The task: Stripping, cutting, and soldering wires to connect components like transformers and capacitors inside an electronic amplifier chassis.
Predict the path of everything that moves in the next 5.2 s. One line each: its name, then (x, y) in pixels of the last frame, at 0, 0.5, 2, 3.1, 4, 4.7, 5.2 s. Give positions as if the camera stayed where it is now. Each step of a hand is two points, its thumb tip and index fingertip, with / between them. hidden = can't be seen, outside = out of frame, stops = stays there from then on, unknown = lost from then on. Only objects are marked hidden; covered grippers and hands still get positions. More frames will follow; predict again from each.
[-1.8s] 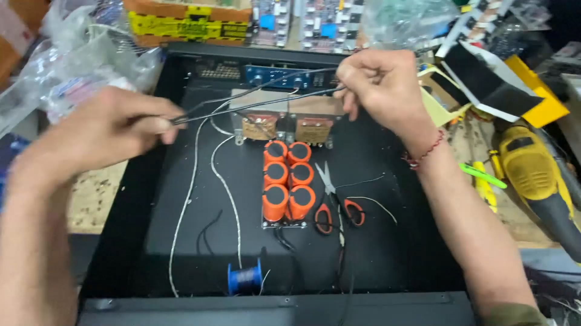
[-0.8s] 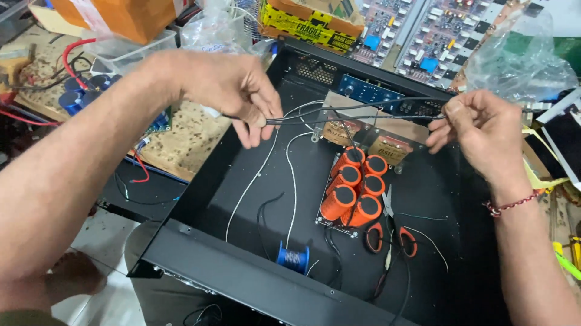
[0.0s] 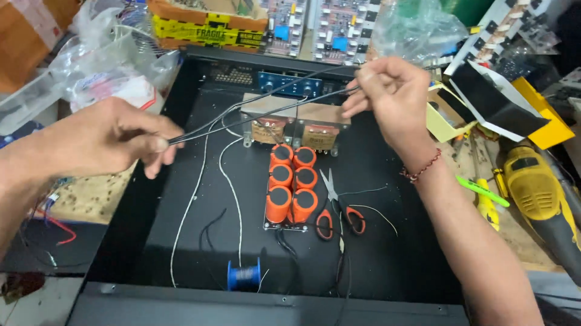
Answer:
orange and black scissors: (336, 205) (336, 205) (336, 210) (403, 121) (323, 196) (330, 190) (334, 181)
black insulated wire: (263, 110) (257, 114) (274, 134) (290, 124) (258, 146) (264, 143) (268, 118)
left hand: (160, 147)/(183, 151) (149, 149)/(167, 161) (249, 147)/(273, 141) (288, 124)/(308, 118) (269, 164)/(275, 114) (273, 147)/(267, 91) (301, 134)/(317, 127)
right hand: (358, 70)/(355, 79) (356, 78)/(350, 84) (342, 193)/(353, 201) (405, 130)/(400, 123) (319, 234)/(313, 195) (322, 221)/(324, 177) (317, 210)/(330, 179)

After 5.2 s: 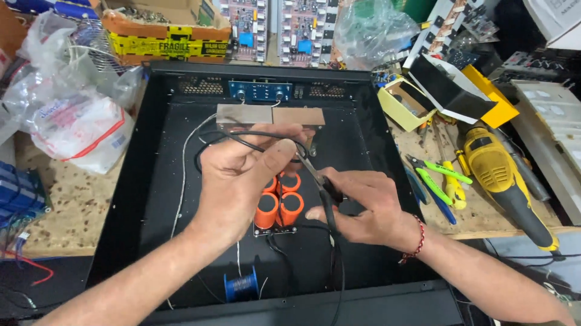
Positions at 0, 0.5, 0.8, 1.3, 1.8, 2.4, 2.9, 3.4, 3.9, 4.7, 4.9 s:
orange and black scissors: (320, 184) (310, 195) (316, 184) (314, 180) (311, 188) (320, 188) (324, 181) (328, 183) (330, 191) (327, 189) (334, 189)
black insulated wire: (254, 136) (216, 163) (227, 162) (258, 162) (248, 144) (242, 148) (248, 170) (226, 166) (294, 157) (287, 152) (287, 139)
left hand: (287, 147)/(301, 139) (264, 154)/(229, 95) (255, 139)/(261, 102) (273, 158)/(284, 128) (269, 146)/(271, 111) (269, 145)/(289, 162) (298, 164)/(294, 206) (301, 176)/(305, 160) (318, 189)/(316, 221) (299, 174)/(288, 204) (307, 180)/(311, 165)
right hand: (309, 215)/(316, 183) (305, 229)/(309, 184) (308, 218)/(316, 186) (290, 222)/(318, 172) (332, 201)/(333, 189) (301, 220)/(320, 188) (327, 193)/(355, 199) (338, 193)/(345, 183) (321, 205)/(339, 175) (326, 202)/(340, 188) (325, 202)/(365, 214)

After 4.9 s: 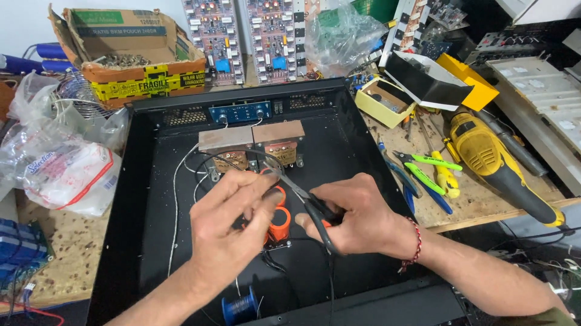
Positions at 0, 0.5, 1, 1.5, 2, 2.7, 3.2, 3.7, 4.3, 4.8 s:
orange and black scissors: (306, 199) (298, 210) (310, 260) (254, 189) (239, 199) (244, 199) (249, 201) (246, 200) (248, 203) (246, 206)
black insulated wire: (250, 158) (263, 179) (227, 161) (226, 176) (224, 185) (226, 185) (223, 175) (225, 183) (222, 186) (229, 193)
left hand: (276, 194)/(276, 179) (277, 211)/(287, 211) (217, 179)/(224, 165) (210, 188)/(234, 204) (207, 214)/(232, 229) (220, 211)/(224, 202) (218, 200)/(232, 221) (219, 208)/(225, 202) (213, 206)/(224, 201) (220, 208)/(232, 231)
right hand: (299, 213)/(339, 220) (289, 233)/(299, 190) (302, 281)/(308, 233) (253, 207)/(259, 169) (266, 187)/(261, 176) (250, 205)/(247, 174) (279, 190)/(262, 173) (241, 214)/(247, 174) (246, 217)/(246, 177) (253, 207)/(249, 177)

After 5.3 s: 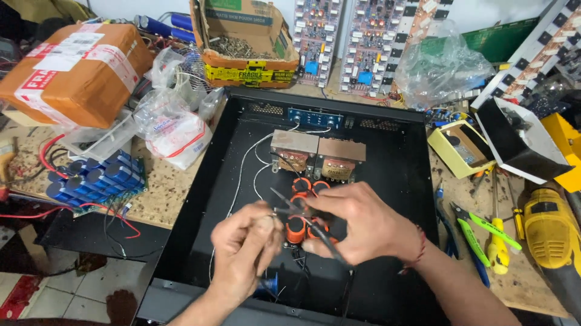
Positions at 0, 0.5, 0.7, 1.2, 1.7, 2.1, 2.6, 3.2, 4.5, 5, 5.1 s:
orange and black scissors: (304, 217) (297, 239) (297, 237) (323, 241) (336, 181) (305, 253) (292, 251) (303, 243) (300, 239) (299, 245) (299, 247)
black insulated wire: (283, 211) (275, 205) (272, 198) (238, 237) (288, 234) (205, 200) (263, 226) (281, 227) (284, 223) (282, 229) (282, 229)
left hand: (270, 220)/(280, 230) (273, 216)/(278, 209) (275, 216)/(282, 209) (196, 236)/(194, 206) (280, 248)/(292, 256) (230, 240)/(234, 234) (259, 254)/(267, 250) (275, 248)/(282, 251) (272, 243)/(285, 252) (273, 246)/(277, 249) (275, 247)/(278, 252)
right hand: (304, 243)/(304, 215) (279, 260)/(276, 239) (278, 261)/(276, 239) (317, 262)/(307, 236) (324, 189)/(319, 164) (293, 260)/(299, 235) (292, 271)/(291, 233) (332, 250)/(319, 224) (326, 249)/(312, 217) (302, 261)/(301, 228) (299, 263)/(297, 227)

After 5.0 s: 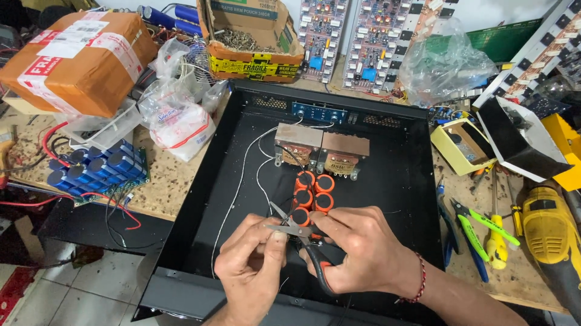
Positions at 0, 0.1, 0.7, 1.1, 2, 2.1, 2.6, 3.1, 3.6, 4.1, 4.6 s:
orange and black scissors: (305, 235) (305, 236) (306, 236) (303, 235) (289, 310) (280, 261) (253, 194) (259, 148) (277, 226) (275, 232) (281, 230)
black insulated wire: (289, 217) (289, 217) (290, 209) (291, 210) (195, 228) (202, 220) (236, 214) (230, 250) (235, 260) (252, 255) (256, 246)
left hand: (280, 233)/(283, 237) (282, 234)/(285, 240) (279, 236)/(282, 228) (273, 233)/(280, 252) (146, 260)/(168, 239) (161, 243)/(184, 254) (228, 228)/(235, 214) (226, 211)/(236, 214) (228, 213)/(239, 215) (247, 233)/(256, 244) (249, 237)/(255, 232)
right hand: (307, 250)/(307, 218) (304, 252)/(303, 216) (341, 245)/(325, 227) (298, 251)/(308, 217) outside/(276, 297) (252, 273)/(251, 231) (269, 209)/(250, 193) (247, 161)/(265, 118) (278, 253)/(280, 214) (292, 239)/(284, 211) (314, 231)/(301, 214)

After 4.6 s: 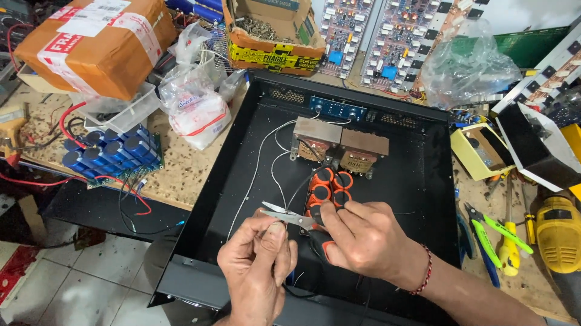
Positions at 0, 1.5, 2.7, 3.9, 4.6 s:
orange and black scissors: (307, 223) (333, 251) (329, 236) stops
black insulated wire: (286, 237) (305, 208) (319, 215) (327, 217) (315, 214)
left hand: (278, 228)/(285, 224) (287, 214)/(297, 219) (307, 236)/(302, 244) (300, 234)/(310, 241) (301, 235)/(310, 245)
right hand: (341, 226)/(328, 208) (327, 300)/(339, 249) (361, 244)/(347, 212) (354, 249)/(345, 213) (361, 241)/(346, 220)

